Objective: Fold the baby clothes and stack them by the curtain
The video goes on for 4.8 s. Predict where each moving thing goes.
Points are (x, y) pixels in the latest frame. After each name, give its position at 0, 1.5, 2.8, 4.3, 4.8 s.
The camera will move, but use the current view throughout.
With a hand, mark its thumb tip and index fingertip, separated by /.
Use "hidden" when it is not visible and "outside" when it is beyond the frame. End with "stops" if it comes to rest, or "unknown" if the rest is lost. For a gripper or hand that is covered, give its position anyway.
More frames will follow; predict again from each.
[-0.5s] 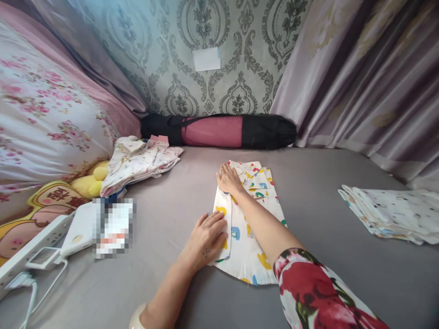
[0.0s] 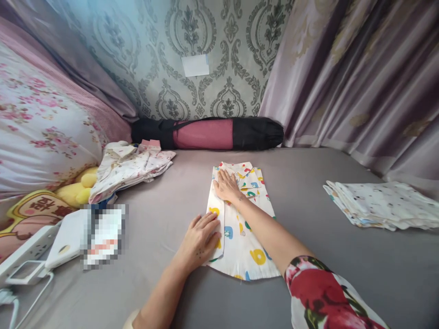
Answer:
left hand: (217, 233)/(221, 223) (224, 227)/(226, 215) (236, 248)/(233, 223) (238, 265)/(237, 257) (210, 250)/(220, 238)
right hand: (215, 180)/(219, 172) (246, 185)/(246, 177) (250, 235)/(249, 213) (263, 261)/(245, 249) (284, 257)/(261, 234)

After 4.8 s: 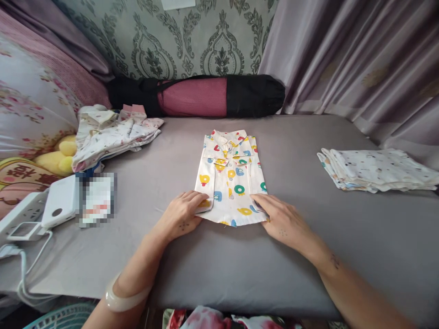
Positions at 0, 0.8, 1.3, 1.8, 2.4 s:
white baby shirt with colorful letters: (230, 177) (231, 167) stops
left hand: (199, 210)/(209, 201) (198, 191)/(199, 190) (195, 190)/(194, 185) (212, 194)/(216, 180) (229, 197)/(229, 181)
right hand: (269, 215)/(249, 197) (267, 194)/(272, 203) (269, 193)/(267, 192) (255, 196)/(249, 182) (231, 203)/(228, 185)

